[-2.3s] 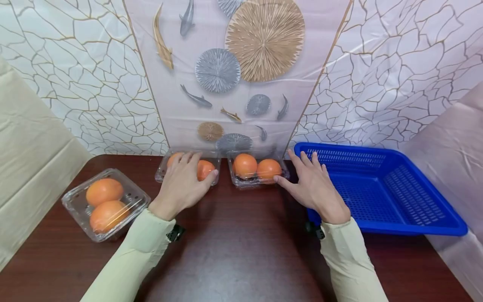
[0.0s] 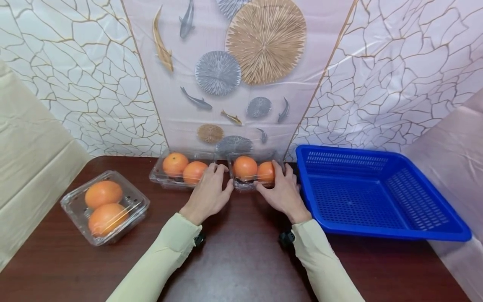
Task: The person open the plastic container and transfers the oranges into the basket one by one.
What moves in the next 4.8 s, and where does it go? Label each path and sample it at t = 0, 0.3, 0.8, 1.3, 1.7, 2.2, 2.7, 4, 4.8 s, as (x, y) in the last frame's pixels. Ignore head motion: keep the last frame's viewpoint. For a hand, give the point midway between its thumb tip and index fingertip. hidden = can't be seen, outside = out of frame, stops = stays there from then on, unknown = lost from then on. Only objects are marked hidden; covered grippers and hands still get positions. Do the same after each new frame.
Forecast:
clear plastic clamshell container: (256, 172) (253, 172) (247, 173) (246, 173) (246, 174) (245, 175) (245, 177) (241, 180) (242, 182)
clear plastic container with two oranges: (183, 169) (180, 170) (175, 170) stops
left hand: (234, 176) (231, 174) (226, 175) (229, 174) (230, 178) (230, 178) (228, 180) (225, 187) (226, 193)
right hand: (269, 171) (268, 172) (264, 177) (264, 179) (265, 179) (269, 178) (271, 178) (266, 188) (267, 196)

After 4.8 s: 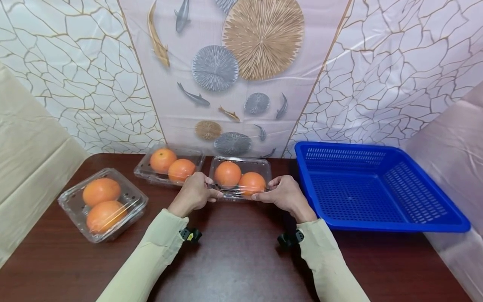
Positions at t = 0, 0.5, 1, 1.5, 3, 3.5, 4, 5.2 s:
left hand: (224, 190) (226, 193) (224, 191) (224, 187) (222, 189) (219, 186) stops
right hand: (266, 193) (267, 196) (266, 191) (267, 189) (267, 187) (264, 176) (254, 169) (250, 172)

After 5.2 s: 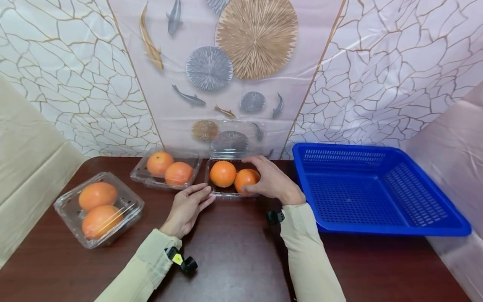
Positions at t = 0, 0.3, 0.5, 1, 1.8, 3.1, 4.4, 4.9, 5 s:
orange: (247, 181) (247, 181) (246, 181) (246, 180) (245, 179) (247, 176) (254, 170) (257, 167) (258, 167)
right hand: (247, 175) (247, 176) (246, 177) (245, 178) (243, 180) (244, 173) (251, 166) (254, 164) (255, 164)

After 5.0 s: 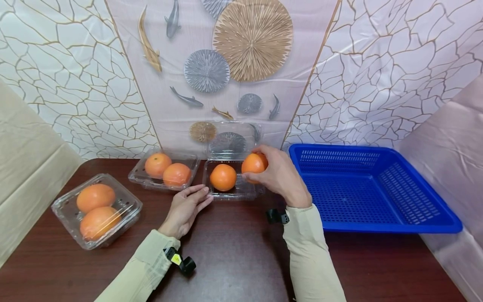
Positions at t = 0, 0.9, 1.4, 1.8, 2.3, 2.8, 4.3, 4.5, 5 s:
orange: (255, 167) (266, 162) (276, 160) (284, 156) (293, 154) (303, 155) (314, 168) (314, 171) (324, 182)
right hand: (252, 164) (263, 159) (274, 154) (284, 150) (292, 146) (303, 145) (317, 157) (316, 161) (312, 165)

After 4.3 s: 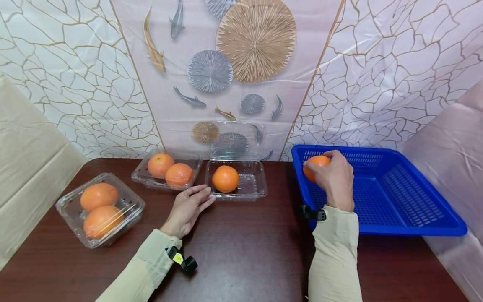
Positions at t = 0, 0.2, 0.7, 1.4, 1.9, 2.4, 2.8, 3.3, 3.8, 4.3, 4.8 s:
orange: (317, 169) (318, 171) (329, 184) stops
right hand: (319, 158) (319, 162) (314, 166) (305, 163) (298, 156) (288, 155) (281, 155) (272, 156) (263, 158) (255, 160) (250, 162)

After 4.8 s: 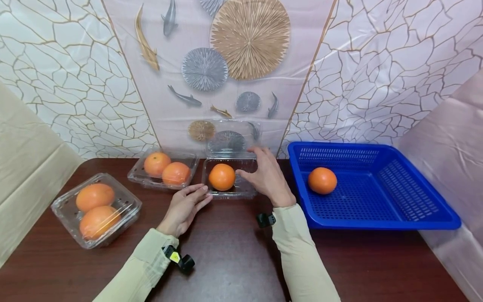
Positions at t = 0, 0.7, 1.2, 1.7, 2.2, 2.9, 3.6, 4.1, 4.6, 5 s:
right hand: (246, 160) (239, 165) (232, 169) (226, 173) (224, 175) (226, 174) (224, 173) (224, 173) (226, 171) (228, 169)

